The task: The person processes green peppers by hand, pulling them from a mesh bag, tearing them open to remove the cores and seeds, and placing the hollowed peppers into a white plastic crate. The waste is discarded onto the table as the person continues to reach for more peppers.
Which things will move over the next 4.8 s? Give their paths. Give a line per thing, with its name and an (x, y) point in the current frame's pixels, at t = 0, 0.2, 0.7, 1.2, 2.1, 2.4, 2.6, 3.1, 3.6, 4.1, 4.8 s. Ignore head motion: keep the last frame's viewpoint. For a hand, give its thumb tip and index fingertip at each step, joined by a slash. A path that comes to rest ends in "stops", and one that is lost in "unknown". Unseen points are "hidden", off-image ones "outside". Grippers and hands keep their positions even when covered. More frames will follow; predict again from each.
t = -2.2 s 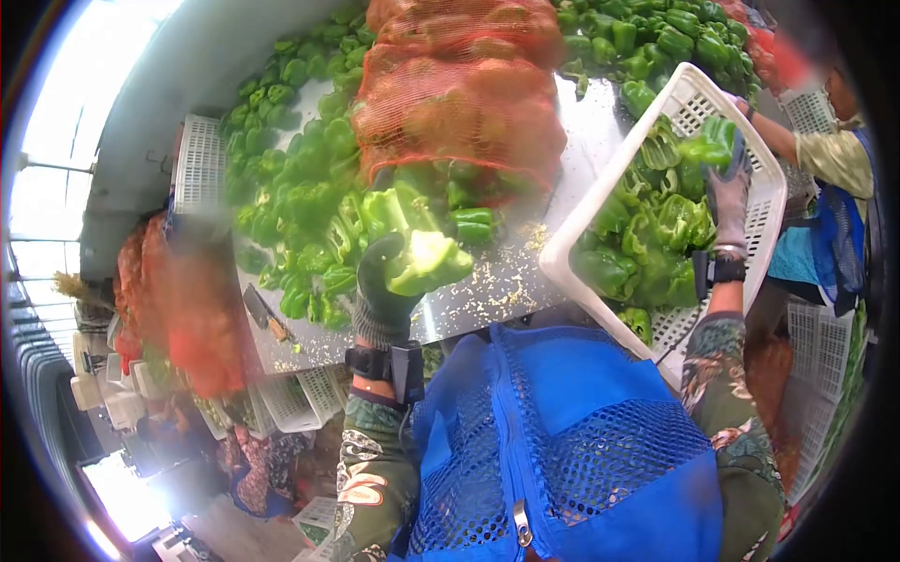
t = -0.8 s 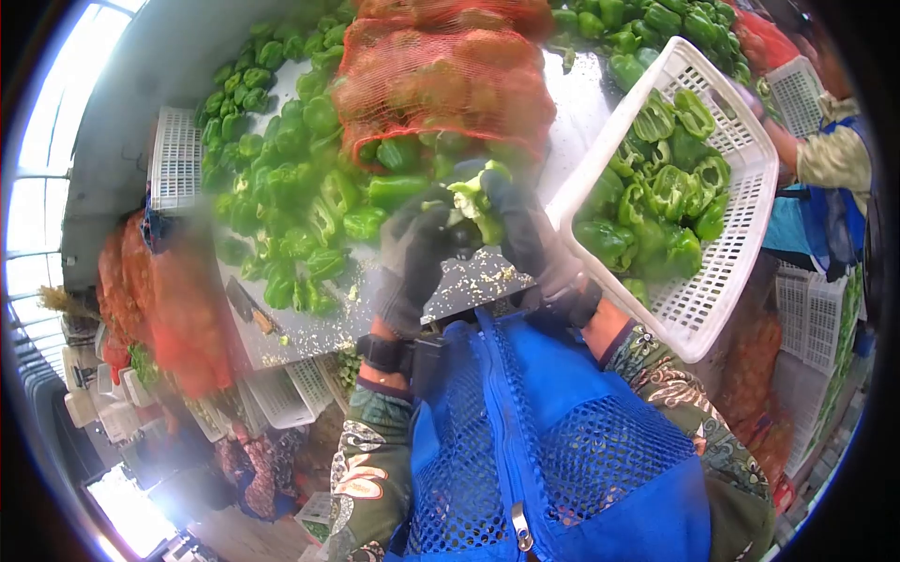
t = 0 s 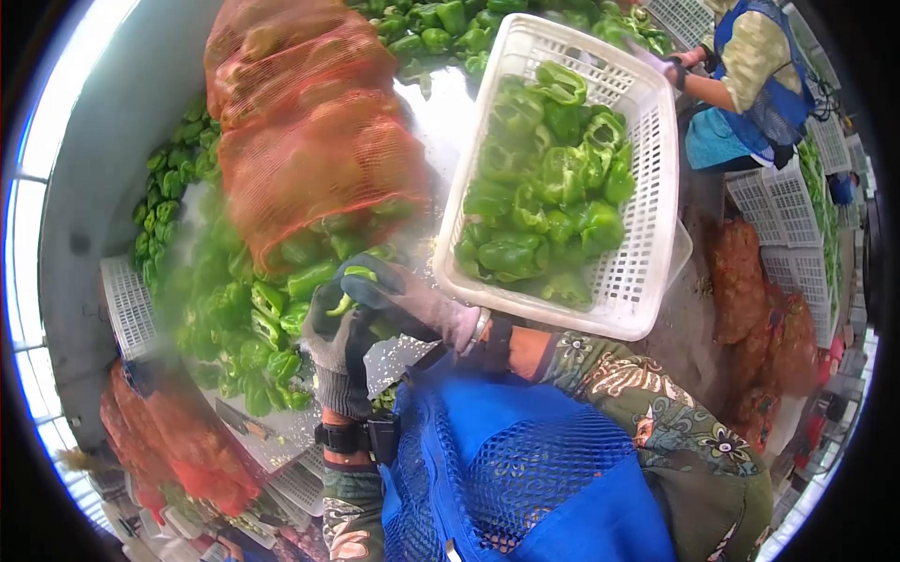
torn green pepper half: (352, 292) (358, 286) (346, 286) (342, 309) (331, 365) (314, 378) (318, 366) (286, 187) (374, 174) (574, 98) (523, 88)
pale pepper core: hidden hidden hidden (320, 294) (282, 438) hidden hidden hidden hidden hidden hidden
left hand: (360, 307)/(348, 279) (358, 305)/(352, 285) (346, 293)/(336, 276) (326, 305)/(304, 282) (282, 438)/(273, 432) (295, 427)/(274, 409) (324, 374)/(295, 353) (258, 354)/(265, 342) (302, 336)/(307, 325) (455, 248)/(457, 213) (530, 96)/(532, 109)
right hand: (347, 293)/(344, 286) (352, 282)/(346, 275) (347, 278)/(336, 274) (328, 287)/(321, 293) (298, 310)/(293, 325) (281, 321)/(272, 341) (277, 333)/(271, 339) (278, 200)/(268, 195) (367, 189)/(361, 166) (573, 83)/(585, 75) (540, 134)/(544, 85)

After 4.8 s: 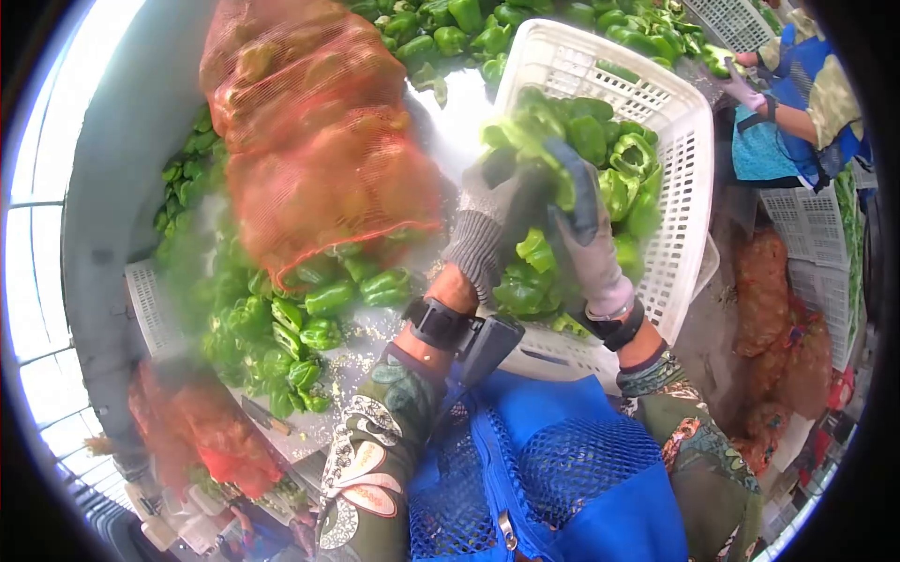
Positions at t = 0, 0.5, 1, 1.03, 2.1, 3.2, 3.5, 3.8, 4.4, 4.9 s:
torn green pepper half: (532, 146) (485, 177) hidden hidden hidden hidden hidden hidden hidden hidden
ribbed green pepper: (385, 288) (385, 288) (385, 288) (385, 288) (384, 288) (309, 376) (282, 348) (272, 367) (288, 377) (274, 367)
green pepper piece with core: hidden hidden hidden hidden hidden hidden (376, 369) (339, 342) (323, 381) (308, 381)
left hand: (540, 159)/(542, 171) (492, 222)/(483, 201) (373, 364)/(369, 352) (373, 381)/(368, 370) (373, 389)/(358, 373) (277, 353)/(285, 336) (255, 346)/(268, 319) (285, 361)/(253, 340) (268, 371)/(278, 349) (270, 367)/(269, 350)
right hand: (550, 202)/(557, 146) (531, 210)/(527, 159) (567, 122)/(565, 91) (524, 139)/(518, 107) (368, 262)/(387, 246) (323, 365)/(318, 356) (376, 331)/(356, 334) (315, 350)/(318, 322) (318, 392)/(308, 373) (297, 405)/(295, 387)

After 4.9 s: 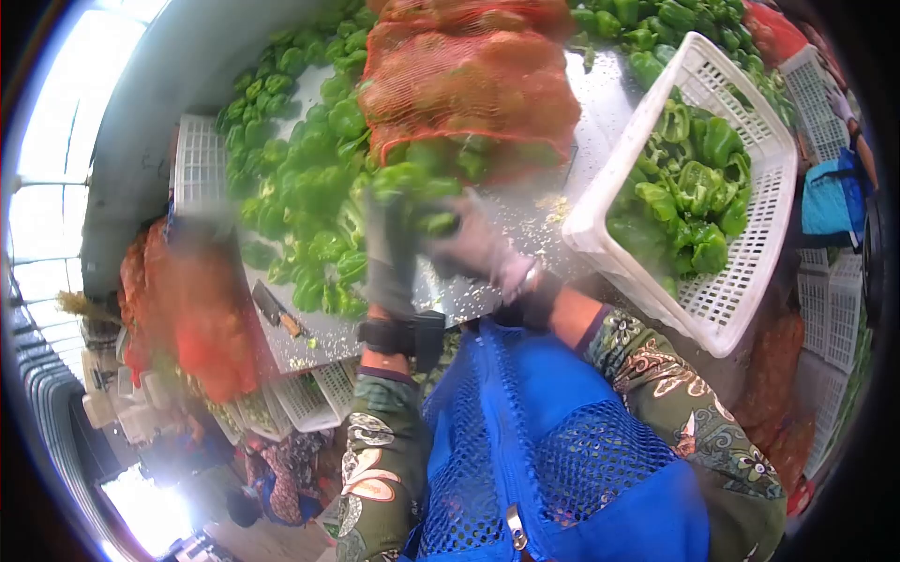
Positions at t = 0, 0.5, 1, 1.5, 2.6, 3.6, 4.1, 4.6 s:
ribbed green pepper: (405, 190) (525, 77) (528, 157) (417, 250) (329, 323) (370, 239) (665, 136) hidden
long green pepper: (429, 191) (429, 191) (429, 191) (429, 191) (429, 191) (429, 191) (429, 191) (463, 215)
green pepper piece with core: (439, 222) (511, 198) hidden hidden hidden hidden hidden hidden
left hand: (392, 192)/(398, 175) (517, 101)/(479, 50) (519, 183)/(512, 137) (392, 228)/(397, 214) (295, 323)/(318, 301) (395, 243)/(366, 219) (507, 99)/(492, 92) (489, 237)/(482, 209)
right hand: (409, 248)/(412, 228) (511, 165)/(510, 170) (544, 131)/(515, 126) (437, 234)/(413, 228) (382, 308)/(387, 282) (428, 233)/(423, 223) (524, 196)/(501, 205) (464, 174)/(470, 170)

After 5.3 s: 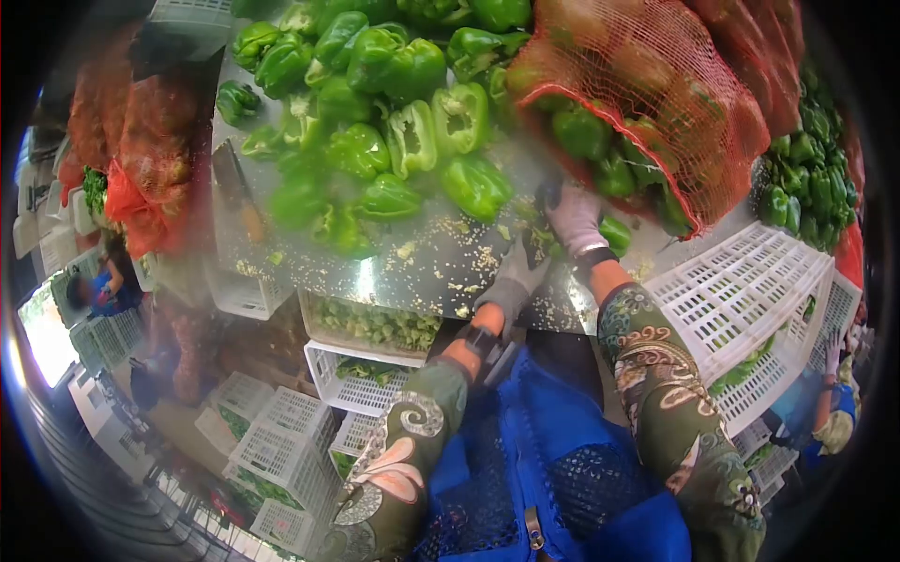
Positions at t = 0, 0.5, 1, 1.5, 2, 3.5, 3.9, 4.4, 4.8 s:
long green pepper: (598, 229) (553, 244) (579, 316) (592, 304) (519, 315) (736, 451) (585, 474) (518, 422) (388, 475)
pale pepper core: hidden hidden hidden hidden hidden (776, 427) (615, 447) (612, 364) hidden
left hand: (546, 259)/(520, 231) (566, 252)/(551, 186) (596, 290)/(589, 234) (608, 256)/(556, 193) (464, 287)/(472, 206) (757, 458)/(793, 384) (605, 464)/(599, 414) (522, 406)/(523, 374) (339, 479)/(354, 411)
right hand: (543, 191)/(560, 190) (586, 235)/(564, 208) (606, 282)/(620, 244) (692, 321)/(661, 287) (738, 321)/(701, 327) (752, 434)/(805, 417) (607, 449)/(617, 468) (653, 376)/(624, 344) (419, 385)/(410, 332)

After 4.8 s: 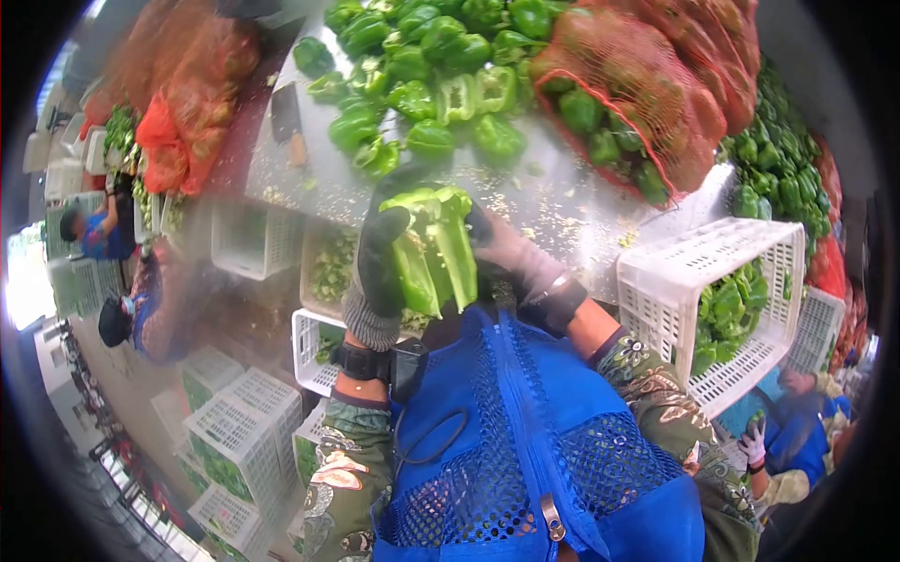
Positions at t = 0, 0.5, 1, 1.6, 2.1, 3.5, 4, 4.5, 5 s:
long green pepper: (432, 250) (478, 227) (535, 194) (571, 175) (573, 185) (785, 241) hidden hidden hidden
round green pepper: (498, 139) (498, 139) (498, 139) (498, 139) (498, 139) (523, 146) (547, 171) (535, 169) (601, 186)
left hand: (397, 208)/(423, 169) (444, 179)/(435, 138) (517, 201)/(500, 170) (567, 193)/(559, 181) (547, 202)/(542, 172) (525, 147)/(503, 151) (539, 186)/(531, 186) (535, 182)/(526, 188) (584, 210)/(613, 154)
right hand: (455, 225)/(453, 185) (511, 183)/(468, 176) (553, 189)/(549, 160) (590, 180)/(571, 162) (579, 177)/(571, 150) (719, 209)/(716, 186) (556, 170)/(565, 160) (550, 164)/(562, 157) (606, 165)/(576, 151)

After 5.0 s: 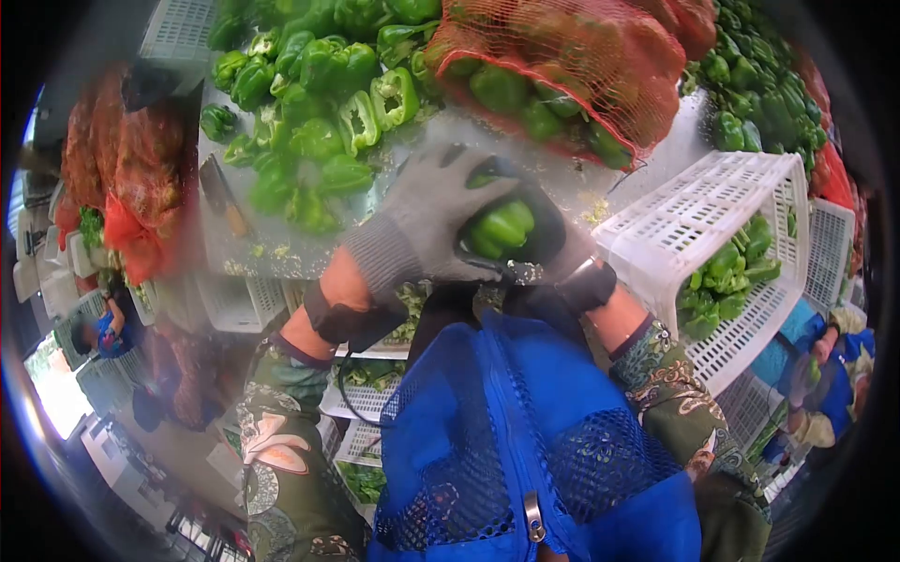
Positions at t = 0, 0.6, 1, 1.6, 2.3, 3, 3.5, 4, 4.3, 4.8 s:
round green pepper: (499, 225) (493, 226) (484, 179) (455, 179) (486, 202) (343, 280) (289, 350) (427, 247) (505, 213) (470, 237)
green pepper half: hidden hidden (547, 246) (780, 272) hidden hidden hidden hidden hidden hidden
pale pepper core: hidden hidden (448, 107) (454, 160) (527, 212) (454, 161) hidden hidden hidden hidden
left hand: (488, 256)/(509, 173) (506, 244)/(489, 181) (401, 118)/(443, 96) (417, 151)/(474, 131) (514, 225)/(480, 146) (270, 293)/(312, 222) (220, 379)/(243, 304) (409, 268)/(368, 246) (426, 275)/(427, 258) (482, 281)/(483, 261)
right hand: (510, 183)/(468, 176) (539, 274)/(493, 218) (589, 228)/(534, 180) (750, 270)/(795, 229) (496, 232)/(482, 151) (491, 141)/(422, 151) (276, 332)/(267, 305) (433, 276)/(412, 218) (581, 183)/(505, 159) (480, 278)/(424, 243)

